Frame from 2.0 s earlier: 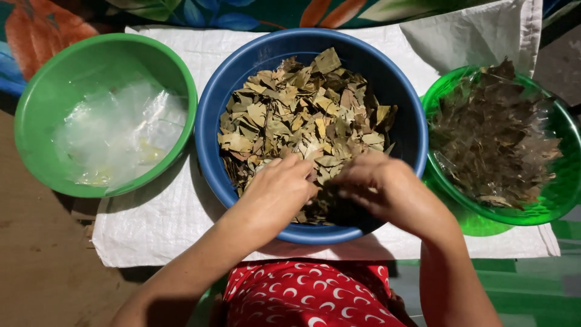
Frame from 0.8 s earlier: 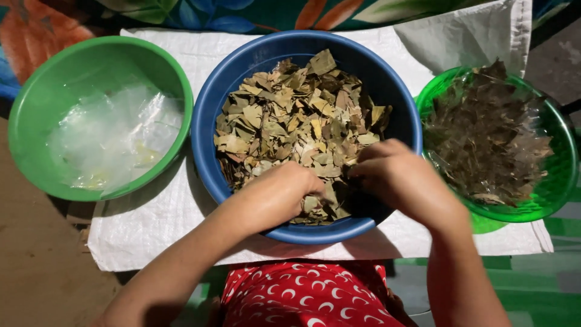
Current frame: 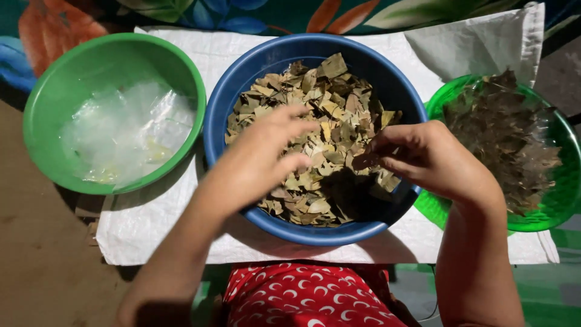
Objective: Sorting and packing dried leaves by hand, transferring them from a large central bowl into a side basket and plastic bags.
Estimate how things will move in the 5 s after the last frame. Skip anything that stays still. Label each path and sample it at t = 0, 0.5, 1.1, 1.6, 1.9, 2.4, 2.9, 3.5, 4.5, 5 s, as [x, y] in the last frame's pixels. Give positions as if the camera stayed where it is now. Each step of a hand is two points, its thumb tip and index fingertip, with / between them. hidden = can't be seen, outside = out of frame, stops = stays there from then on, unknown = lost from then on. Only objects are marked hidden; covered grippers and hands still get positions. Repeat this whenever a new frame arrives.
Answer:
small clear plastic bag: hidden hidden hidden hidden hidden hidden [139, 109] [160, 91] [324, 162] [323, 176]
dried leaf piece: hidden hidden hidden [323, 183] [324, 177] [318, 182] [321, 183] [335, 181] [334, 166] [335, 180]
left hand: [311, 158]/[321, 125] [309, 174]/[312, 150] [288, 184]/[288, 165] [218, 144]/[218, 124] [137, 93]/[133, 93] [122, 100]/[124, 101] [123, 130]/[118, 116] [152, 71]/[120, 44] [333, 185]/[329, 178] [326, 181]/[329, 184]
right hand: [376, 162]/[366, 158] [361, 121]/[343, 108] [329, 208]/[320, 193] [337, 190]/[330, 180] [333, 185]/[361, 189] [333, 186]/[333, 185] [336, 185]/[337, 185] [345, 176]/[348, 175] [339, 173]/[342, 146] [339, 198]/[331, 179]

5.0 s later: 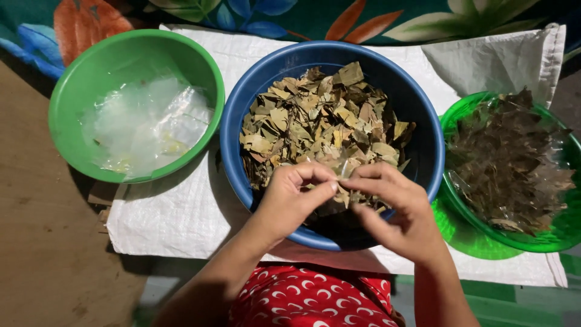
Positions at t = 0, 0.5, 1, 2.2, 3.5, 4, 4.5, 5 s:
small clear plastic bag: [338, 182] [320, 156] [325, 167] [330, 180] [337, 186] [343, 171] [340, 170] [312, 145]
dried leaf piece: [350, 186] [379, 185] [367, 187] [340, 172] [341, 178] [354, 167] [335, 167] hidden
left hand: [340, 186]/[343, 189] [314, 172]/[317, 132] [327, 167]/[325, 158] [322, 179]/[324, 171] [340, 191]/[339, 187] [339, 182]/[342, 162] [335, 173]/[336, 162] [303, 152]/[300, 124]
right hand: [352, 205]/[346, 185] [378, 187]/[382, 181] [364, 189]/[367, 182] [347, 171]/[346, 168] [340, 190]/[339, 180] [364, 171]/[369, 172] [353, 171]/[346, 176] [336, 178]/[334, 179]

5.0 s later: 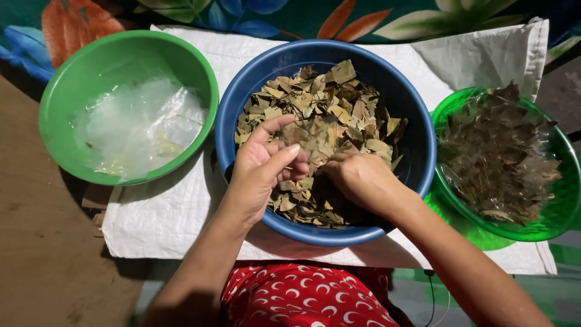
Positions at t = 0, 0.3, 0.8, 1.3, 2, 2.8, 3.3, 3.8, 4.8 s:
small clear plastic bag: [307, 142] [316, 148] [312, 140] [313, 143] [322, 159] [316, 152] [320, 156] [327, 158] [311, 160]
dried leaf piece: hidden [346, 156] [363, 131] [351, 152] [348, 170] [349, 149] [343, 165] [346, 159] hidden
left hand: [298, 148]/[294, 122] [295, 143]/[297, 132] [297, 146]/[283, 103] [300, 153]/[283, 105] [315, 158]/[306, 144] [306, 148]/[300, 149] [313, 152]/[309, 140] [313, 154]/[315, 155] [304, 159]/[304, 156]
right hand: [332, 174]/[329, 176] [355, 162]/[344, 152] [371, 136]/[377, 129] [361, 149]/[362, 143] [362, 170]/[358, 149] [363, 149]/[371, 151] [355, 163]/[359, 162] [357, 159]/[362, 158] [371, 164]/[363, 157]

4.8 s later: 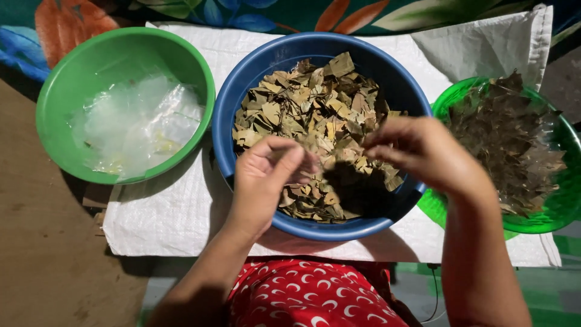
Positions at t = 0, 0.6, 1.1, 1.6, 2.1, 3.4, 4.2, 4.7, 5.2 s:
small clear plastic bag: [310, 154] [302, 156] [300, 155] [305, 156] [305, 152] [293, 152] [319, 165] [311, 158] [308, 163]
dried leaf piece: hidden hidden [343, 172] [358, 151] [333, 137] [331, 135] [327, 162] [317, 154] hidden
left hand: [303, 154]/[303, 151] [298, 151]/[300, 141] [298, 153]/[302, 144] [296, 150]/[303, 151] [300, 151]/[301, 149] [278, 140]/[296, 152] [303, 165]/[328, 153] [323, 167]/[321, 142] [337, 178]/[317, 111]
right hand: [371, 158]/[363, 151] [368, 174]/[363, 165] [350, 172]/[349, 169] [363, 155]/[372, 145] [341, 138]/[343, 124] [340, 137]/[352, 134] [338, 165]/[349, 163] [340, 153]/[326, 153] [328, 162]/[319, 164]

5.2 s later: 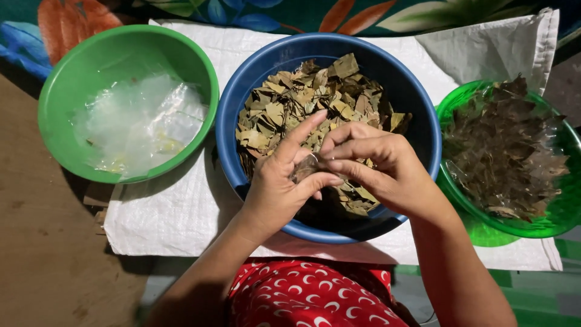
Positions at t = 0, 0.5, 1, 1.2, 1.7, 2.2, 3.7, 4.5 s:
small clear plastic bag: [310, 166] [315, 154] [296, 141] [295, 140] [300, 150] [305, 155] [306, 159] [311, 156]
dried leaf piece: hidden hidden hidden [349, 165] [357, 137] [347, 142] [320, 152] hidden
left hand: [339, 181]/[321, 115] [297, 147]/[296, 144] [286, 134]/[285, 130] [279, 133]/[283, 139] [285, 139]/[286, 140] [292, 146]/[289, 146] [320, 165]/[315, 145] [318, 161]/[318, 153]
right hand: [331, 166]/[321, 168] [354, 148]/[350, 142] [338, 185]/[333, 178] [358, 177]/[347, 168] [373, 152]/[377, 135] [361, 156]/[363, 144] [325, 161]/[328, 157] [331, 166]/[342, 170]

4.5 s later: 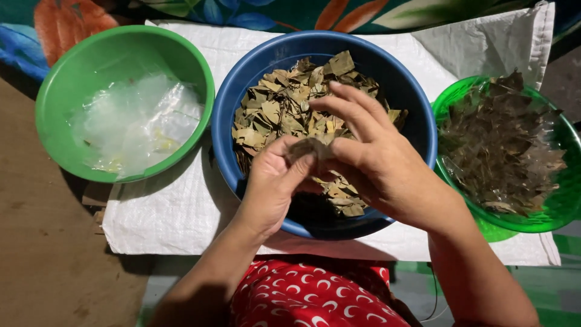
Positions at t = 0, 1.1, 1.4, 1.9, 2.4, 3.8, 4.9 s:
small clear plastic bag: [307, 152] [305, 143] [315, 147] [318, 154] [320, 152] [302, 161] [328, 168]
dried leaf piece: hidden [336, 144] [357, 142] [330, 149] [335, 141] hidden hidden
left hand: [314, 156]/[314, 148] [289, 141]/[294, 142] [297, 150]/[302, 144] [304, 156]/[308, 143] [298, 154]/[306, 142] [314, 161]/[317, 143] [322, 167]/[329, 158]
right hand: [326, 161]/[337, 165] [344, 156]/[340, 154] [361, 154]/[366, 136] [336, 148]/[337, 142] [349, 136]/[360, 139] [320, 163]/[314, 151] [334, 183]/[337, 171]

